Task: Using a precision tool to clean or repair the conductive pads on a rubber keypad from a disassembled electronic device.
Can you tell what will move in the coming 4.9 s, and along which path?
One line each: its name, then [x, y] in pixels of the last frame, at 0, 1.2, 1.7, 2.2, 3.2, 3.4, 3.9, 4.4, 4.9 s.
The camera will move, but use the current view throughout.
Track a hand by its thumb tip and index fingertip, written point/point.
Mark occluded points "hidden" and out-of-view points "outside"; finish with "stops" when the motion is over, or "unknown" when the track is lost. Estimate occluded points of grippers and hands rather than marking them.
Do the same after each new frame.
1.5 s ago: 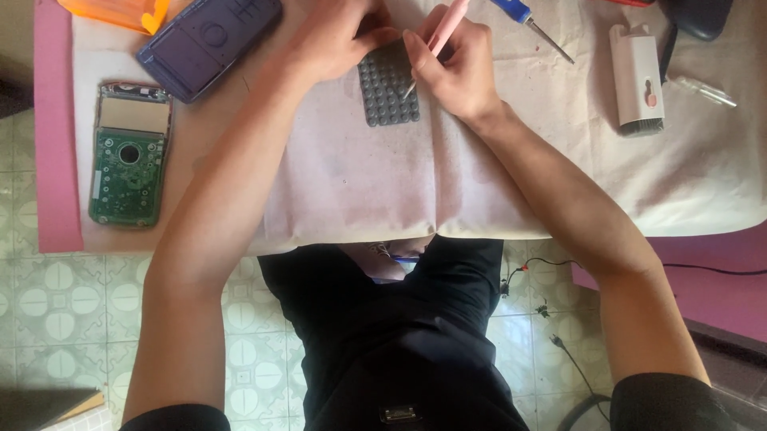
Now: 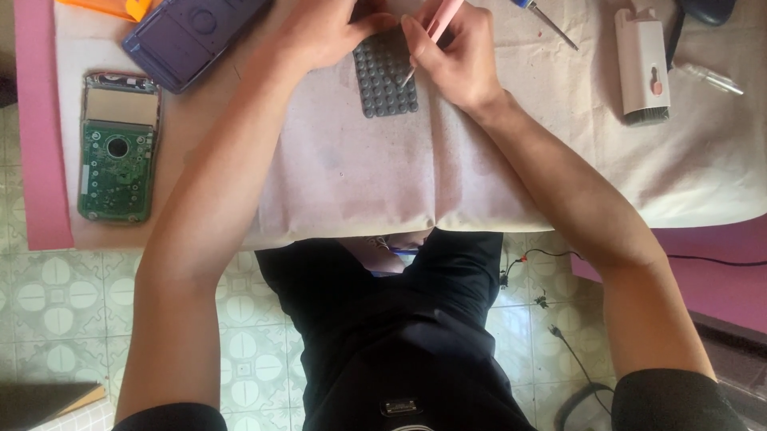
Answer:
pink precision cleaning pen with metal tip: [439, 25] [430, 27] [431, 25] [438, 16] [443, 11] [439, 11] [440, 13] [438, 16] outside
left hand: [389, 17]/[371, 13] [389, 19]/[372, 19] [391, 19]/[376, 19] [391, 20]/[378, 24] [392, 17]/[380, 19] [394, 18]/[382, 20] [395, 21]/[387, 20] stops
right hand: [404, 15]/[414, 60] [392, 24]/[404, 67] [393, 23]/[406, 60] [391, 23]/[404, 54] [393, 22]/[404, 48] [392, 25]/[404, 47] [392, 25]/[402, 47] [392, 25]/[404, 50] [392, 5]/[403, 29]

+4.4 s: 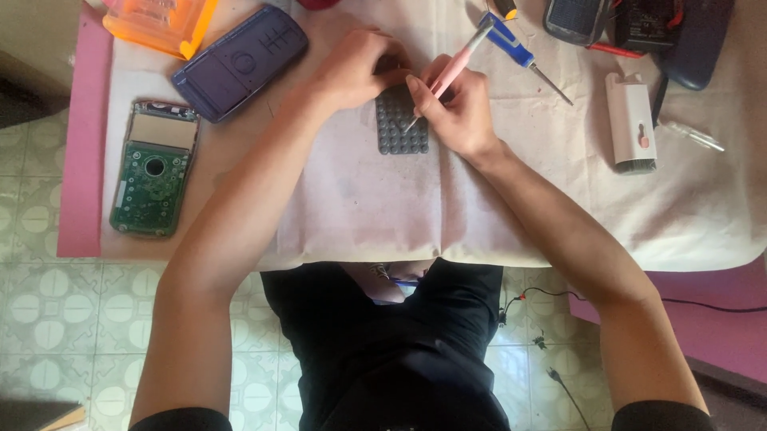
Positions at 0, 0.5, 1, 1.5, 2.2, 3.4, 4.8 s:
pink precision cleaning pen with metal tip: [451, 73] [451, 54] [436, 68] [438, 68] [440, 73] [437, 76] [429, 76]
right hand: [411, 78]/[419, 99] [411, 62]/[419, 81] [399, 77]/[407, 99] [401, 76]/[410, 97] [399, 82]/[406, 109] [401, 81]/[408, 106] [389, 85]/[401, 104]

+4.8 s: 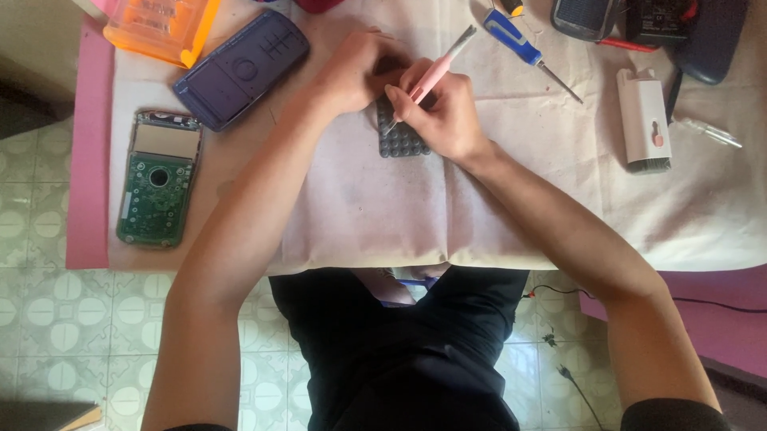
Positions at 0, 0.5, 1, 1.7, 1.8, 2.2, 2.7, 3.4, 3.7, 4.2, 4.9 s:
pink precision cleaning pen with metal tip: [433, 78] [434, 78] [434, 82] [430, 85] [429, 85] [428, 87] [431, 88] [442, 81] [438, 83] [438, 84] [449, 79]
right hand: [391, 89]/[404, 108] [391, 87]/[403, 108] [394, 90]/[404, 116] [389, 95]/[403, 122] [388, 95]/[403, 120] [389, 97]/[401, 125] [389, 97]/[401, 125] [402, 88]/[411, 118] [398, 91]/[408, 118] [399, 91]/[408, 120] [408, 84]/[417, 105]

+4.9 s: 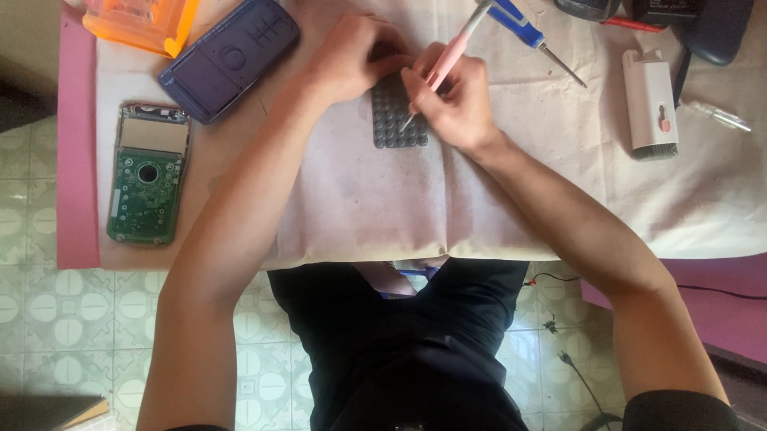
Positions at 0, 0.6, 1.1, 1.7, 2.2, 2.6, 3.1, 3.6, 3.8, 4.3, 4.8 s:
right hand: [404, 69]/[414, 91] [402, 73]/[415, 98] [402, 71]/[414, 96] [406, 69]/[413, 90] [410, 67]/[424, 87] [409, 68]/[421, 89] [409, 66]/[420, 87] [407, 69]/[418, 87] [416, 63]/[427, 83] stops

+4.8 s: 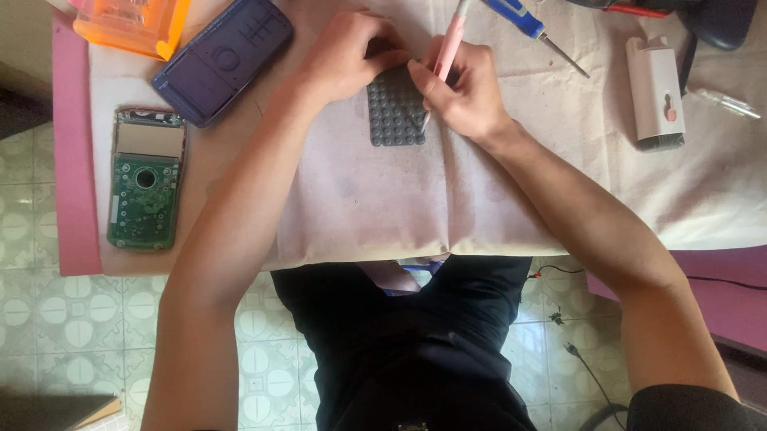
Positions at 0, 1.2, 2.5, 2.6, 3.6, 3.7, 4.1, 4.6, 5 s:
pink precision cleaning pen with metal tip: [447, 57] [443, 61] [434, 63] [436, 61] [429, 67] [428, 68] [434, 63] stops
right hand: [410, 62]/[426, 82] [406, 71]/[425, 89] [396, 76]/[412, 94] [399, 72]/[415, 92] [390, 80]/[407, 105] [389, 82]/[406, 108] [392, 78]/[406, 97] stops

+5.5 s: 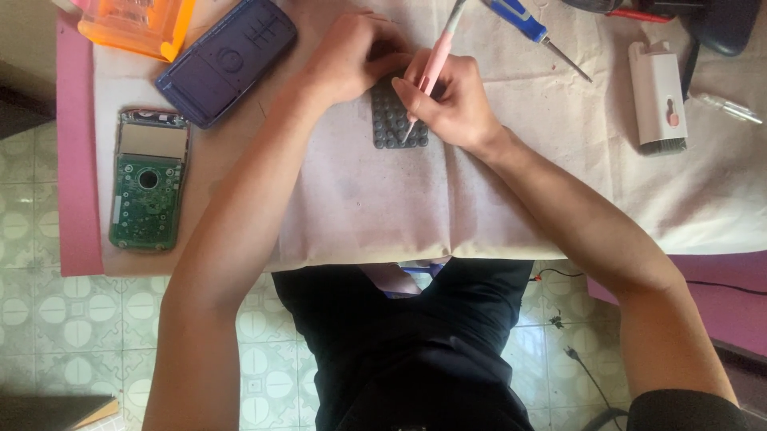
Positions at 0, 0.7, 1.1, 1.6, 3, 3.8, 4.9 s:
pink precision cleaning pen with metal tip: [435, 65] [426, 72] [429, 72] [427, 72] [421, 79] [447, 54] [472, 48]
left hand: [404, 57]/[401, 68] [396, 59]/[396, 70] [408, 60]/[399, 71] [407, 59]/[397, 71] [401, 61]/[399, 69] [412, 61]/[408, 61] [425, 59]/[426, 38]
right hand: [393, 81]/[409, 101] [385, 85]/[406, 111] [386, 86]/[402, 110] [386, 85]/[403, 112] [378, 93]/[394, 121] [420, 55]/[420, 75] [466, 20]/[450, 18]

